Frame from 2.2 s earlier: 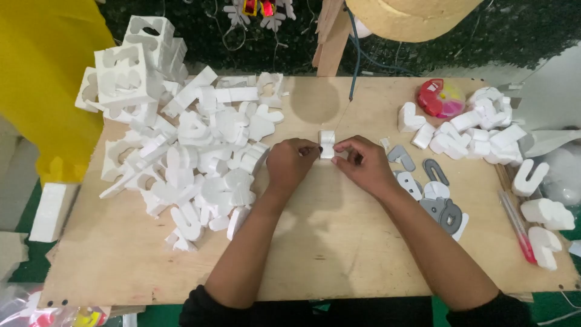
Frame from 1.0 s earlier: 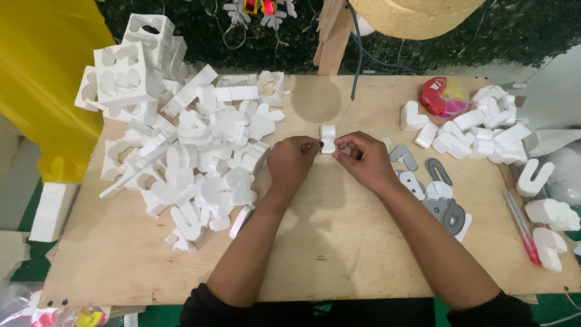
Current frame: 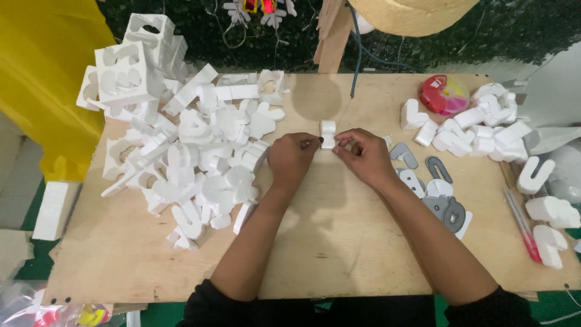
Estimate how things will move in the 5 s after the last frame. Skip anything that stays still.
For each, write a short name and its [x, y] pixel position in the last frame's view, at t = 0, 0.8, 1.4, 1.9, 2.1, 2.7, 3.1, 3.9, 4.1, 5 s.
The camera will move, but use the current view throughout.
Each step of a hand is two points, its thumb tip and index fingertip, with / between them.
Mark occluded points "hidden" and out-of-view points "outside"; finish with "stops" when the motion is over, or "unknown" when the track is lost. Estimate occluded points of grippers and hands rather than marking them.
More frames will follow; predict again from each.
white foam letter J: [328, 134] [328, 133] [329, 131] [329, 131] [329, 131] [387, 139] [356, 204] [300, 147] [291, 138] [291, 138]
white foam letter piece: [446, 135] [446, 135] [446, 135] [446, 135] [446, 135] [446, 135] [446, 135] [448, 142] [430, 148] [331, 174]
left hand: [313, 140]/[316, 139] [315, 140]/[315, 140] [309, 138]/[311, 137] [300, 133]/[295, 124] [301, 134]/[293, 122] [301, 140]/[292, 134] [362, 239]/[361, 173] [306, 151]/[313, 150] [360, 204]/[359, 208] [326, 175]/[322, 167]
right hand: [338, 149]/[335, 139] [339, 147]/[336, 137] [340, 144]/[338, 136] [363, 122]/[336, 101] [357, 122]/[320, 117] [386, 155]/[402, 145] [359, 228]/[363, 203] [457, 155]/[467, 149] [438, 160]/[445, 153] [336, 191]/[340, 172]

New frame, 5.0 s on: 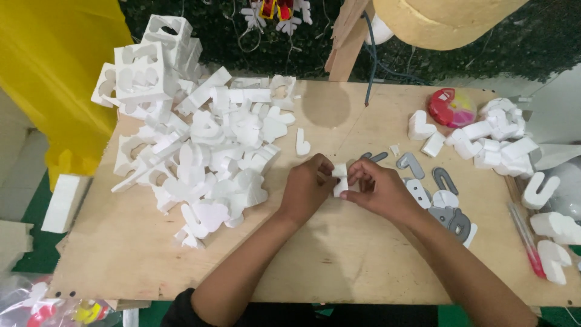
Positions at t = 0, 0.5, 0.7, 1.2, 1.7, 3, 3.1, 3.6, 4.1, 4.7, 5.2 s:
white foam letter piece: [340, 180] [339, 174] [340, 171] [341, 168] [340, 166] [340, 162] [341, 161] stops
left hand: [335, 180]/[331, 172] [334, 181]/[330, 169] [333, 178]/[331, 170] [331, 176]/[330, 167] [327, 174]/[329, 165] [330, 170]/[331, 163] [330, 170]/[332, 163] [330, 168]/[330, 161] stops
right hand: [344, 196]/[349, 178] [344, 189]/[348, 173] [346, 188]/[349, 170] [347, 183]/[348, 174] [348, 182]/[349, 173] [347, 177]/[347, 168] [347, 177]/[347, 168] stops

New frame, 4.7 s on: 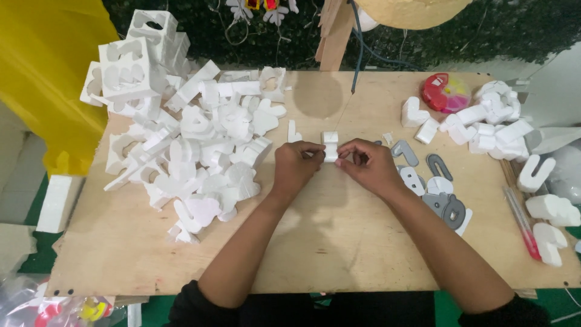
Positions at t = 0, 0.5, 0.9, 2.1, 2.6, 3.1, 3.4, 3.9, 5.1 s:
white foam letter piece: [330, 147] [331, 146] [330, 147] [330, 141] [330, 139] [330, 138] stops
left hand: [318, 157]/[322, 150] [318, 156]/[323, 149] [319, 155]/[322, 148] [318, 150]/[323, 143] [318, 148]/[323, 141] [318, 147]/[323, 140] [318, 146]/[323, 139] [317, 145]/[322, 137] [317, 142]/[322, 134]
right hand: [340, 164]/[338, 155] [341, 162]/[339, 154] [340, 162]/[338, 154] [340, 156]/[338, 148] [339, 154]/[338, 147] [340, 152]/[338, 144] [340, 151]/[338, 143] stops

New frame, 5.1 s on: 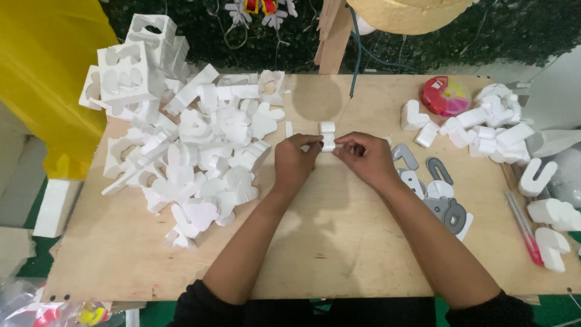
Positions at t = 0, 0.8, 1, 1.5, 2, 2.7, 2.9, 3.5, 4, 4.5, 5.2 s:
white foam letter piece: [328, 137] [328, 135] [328, 135] [328, 134] [327, 133] [329, 129] [329, 129] [386, 124] [336, 208] [278, 176] [209, 139]
thick white foam letter J: [413, 115] [413, 115] [413, 115] [413, 115] [413, 115] [413, 115] [413, 115] [413, 115] [413, 115] [414, 119] [342, 170]
left hand: [316, 146]/[321, 137] [317, 145]/[321, 137] [316, 144]/[320, 136] [316, 143]/[321, 135] [316, 141]/[319, 133] [310, 142]/[314, 128] [306, 140]/[307, 128] [306, 143]/[307, 140] [337, 223]/[341, 192] [252, 149]/[213, 115] [347, 181]/[326, 174]
right hand: [338, 152]/[335, 143] [339, 149]/[336, 141] [340, 150]/[336, 140] [339, 148]/[337, 140] [337, 147]/[335, 139] [356, 133]/[351, 122] [354, 116]/[334, 102] [387, 138]/[401, 123] [360, 222]/[359, 192] [411, 132]/[422, 120] [344, 195]/[351, 169]

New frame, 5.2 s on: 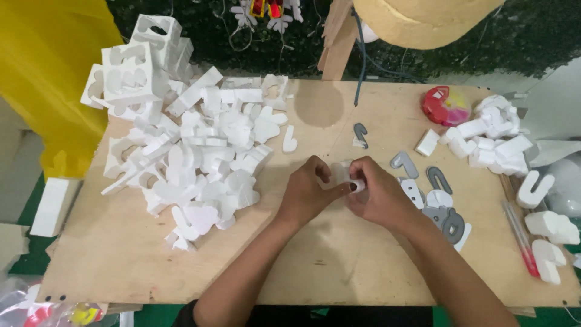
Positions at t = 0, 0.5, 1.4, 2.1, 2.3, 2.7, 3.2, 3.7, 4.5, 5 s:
thick white foam letter J: [345, 176] [336, 178] [336, 166] [336, 164] [336, 163] [336, 162] [336, 160] stops
left hand: [348, 187]/[328, 178] [334, 194]/[326, 177] [325, 178]/[326, 162] [326, 175]/[325, 159] [325, 175]/[324, 160] [325, 172]/[324, 159] stops
right hand: [345, 199]/[352, 174] [341, 200]/[348, 178] [340, 182]/[347, 177] [340, 180]/[345, 177] [340, 178]/[345, 175] [340, 175]/[345, 173] stops

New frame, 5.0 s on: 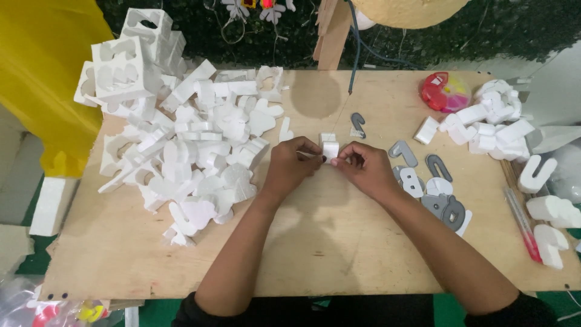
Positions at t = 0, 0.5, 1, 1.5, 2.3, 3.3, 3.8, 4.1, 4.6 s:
left hand: [321, 162]/[320, 154] [321, 160]/[320, 154] [321, 159]/[320, 154] [320, 158]/[320, 154] [319, 153]/[321, 151] [319, 151]/[321, 148] stops
right hand: [337, 163]/[339, 163] [335, 161]/[338, 162] [335, 162]/[339, 160] [339, 157]/[338, 160] [338, 152]/[338, 157] stops

